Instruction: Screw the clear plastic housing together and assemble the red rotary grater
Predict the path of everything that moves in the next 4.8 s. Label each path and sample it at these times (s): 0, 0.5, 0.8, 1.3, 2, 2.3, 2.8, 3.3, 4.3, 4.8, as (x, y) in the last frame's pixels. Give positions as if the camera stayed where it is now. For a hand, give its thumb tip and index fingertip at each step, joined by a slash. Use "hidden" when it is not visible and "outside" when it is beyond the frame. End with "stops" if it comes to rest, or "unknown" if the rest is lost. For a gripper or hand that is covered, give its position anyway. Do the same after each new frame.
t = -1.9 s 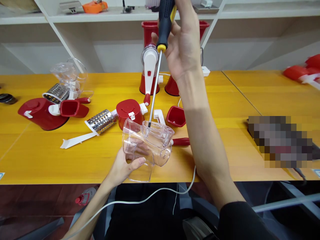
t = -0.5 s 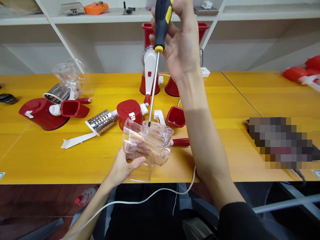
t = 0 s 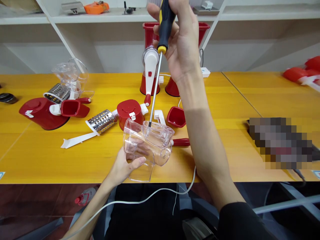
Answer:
black and yellow screwdriver: (161, 54) (161, 55) (160, 55) (162, 48) (162, 54) (162, 53) (159, 54) (161, 56) (162, 46) (163, 50)
clear plastic housing: (147, 147) (148, 147) (147, 147) (147, 147) (147, 146) (147, 147) (147, 147) (147, 147) (118, 140) (120, 140)
left hand: (146, 157)/(143, 146) (147, 157)/(142, 146) (146, 157)/(142, 146) (146, 156)/(142, 146) (147, 157)/(142, 145) (147, 158)/(142, 146) (147, 157)/(143, 146) (146, 157)/(142, 145) (126, 158)/(119, 136) (118, 160)/(114, 136)
right hand: outside/(172, 6) (167, 0)/(168, 9) outside/(169, 6) outside outside/(175, 2) outside outside (166, 6)/(169, 4) outside outside

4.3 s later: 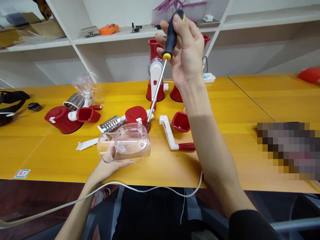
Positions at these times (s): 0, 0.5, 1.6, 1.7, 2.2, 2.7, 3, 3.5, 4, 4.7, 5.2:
black and yellow screwdriver: (166, 61) (166, 63) (167, 61) (168, 62) (167, 61) (185, 63) (185, 63) (183, 63) (182, 63) (181, 65) (179, 65)
clear plastic housing: (126, 143) (128, 143) (131, 140) (131, 144) (135, 140) (131, 137) stops
red grater base: (136, 115) (136, 115) (136, 115) (136, 115) (136, 115) (136, 115) (138, 113) (132, 103) (135, 94) stops
steel grating drum: (110, 125) (110, 125) (110, 125) (110, 125) (110, 125) (110, 125) (110, 125) (110, 125) (110, 125) (112, 118) (117, 96)
left hand: (133, 160)/(127, 140) (126, 161)/(124, 139) (135, 159)/(131, 119) (137, 159)/(134, 123) (141, 153)/(135, 120) (137, 118)/(143, 105) (139, 119)/(142, 108) (137, 95)/(129, 89) (145, 85)/(133, 83) (117, 130)/(119, 114) (123, 105)/(119, 89)
right hand: (175, 16)/(178, 20) (176, 19)/(178, 23) (178, 16)/(181, 19) (179, 15)/(182, 18) (179, 15)/(183, 17) (195, 17)/(195, 20) (194, 19)/(198, 19) (193, 17)/(196, 21) (195, 22)/(197, 23) (188, 20)/(194, 25) (186, 20)/(191, 25)

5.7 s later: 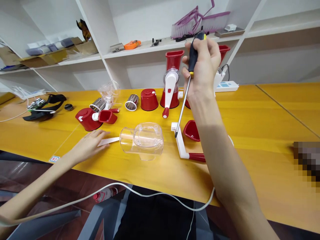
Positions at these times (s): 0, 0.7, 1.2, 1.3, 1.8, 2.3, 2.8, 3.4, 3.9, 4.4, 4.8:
black and yellow screwdriver: (190, 77) (188, 79) (188, 78) (188, 77) (197, 71) (199, 71) (202, 69) (250, 49) (242, 50) (222, 59) (218, 59)
clear plastic housing: (143, 140) (143, 140) (143, 140) (143, 140) (143, 140) (147, 112) (151, 102) stops
flat white plastic piece: (109, 141) (127, 113) (131, 107) (131, 110) (140, 111) stops
red food pusher: (191, 131) (191, 131) (191, 131) (191, 131) (191, 131) (191, 131) (191, 131) (199, 130) (172, 146) (130, 119) (134, 114)
left hand: (110, 142)/(111, 134) (126, 116)/(123, 116) (132, 111)/(128, 107) (133, 110)/(130, 107) (148, 145)/(156, 119) (148, 119)/(150, 98) (154, 105)/(160, 87) (191, 137)/(203, 122) (165, 153)/(174, 135) (135, 124)/(126, 111) (136, 120)/(133, 105)
right hand: (195, 41)/(202, 42) (198, 38)/(203, 40) (197, 37)/(202, 40) (197, 37)/(202, 39) (210, 30)/(217, 31) (215, 24)/(220, 27) (220, 23)/(222, 24) outside outside outside outside

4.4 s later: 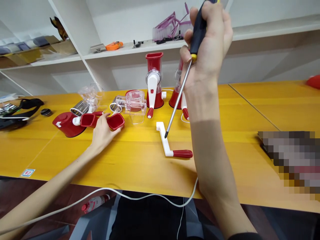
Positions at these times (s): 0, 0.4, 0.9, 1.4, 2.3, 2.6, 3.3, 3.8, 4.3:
black and yellow screwdriver: (191, 62) (189, 62) (185, 62) (197, 56) (186, 65) (186, 65) (185, 66) (177, 72) (218, 141)
red food pusher: (115, 121) (120, 116) stops
white crank with red grip: (169, 152) (169, 152) (169, 152) (157, 155) (89, 117) (98, 114) (106, 121) stops
left hand: (121, 127)/(110, 114) (122, 123)/(117, 108) (127, 132)/(123, 126) (160, 147)/(159, 145) (96, 114)/(90, 111) (105, 111)/(99, 111) (107, 111)/(103, 113) (138, 148)/(136, 152) (167, 130)/(168, 127)
right hand: (211, 0)/(212, 7) (207, 3)/(207, 9) (202, 5)/(204, 10) outside/(222, 2) (199, 11)/(202, 13) (199, 10)/(201, 14) (198, 11)/(200, 16) (166, 12)/(171, 26) (195, 114)/(198, 116)

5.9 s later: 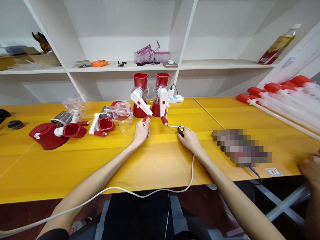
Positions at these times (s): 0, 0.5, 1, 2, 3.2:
assembled red rotary grater: (139, 96) (140, 97) (139, 96) hidden (149, 119)
left hand: (150, 118)/(149, 125) (149, 119)/(147, 124) (148, 126)/(144, 120) unknown

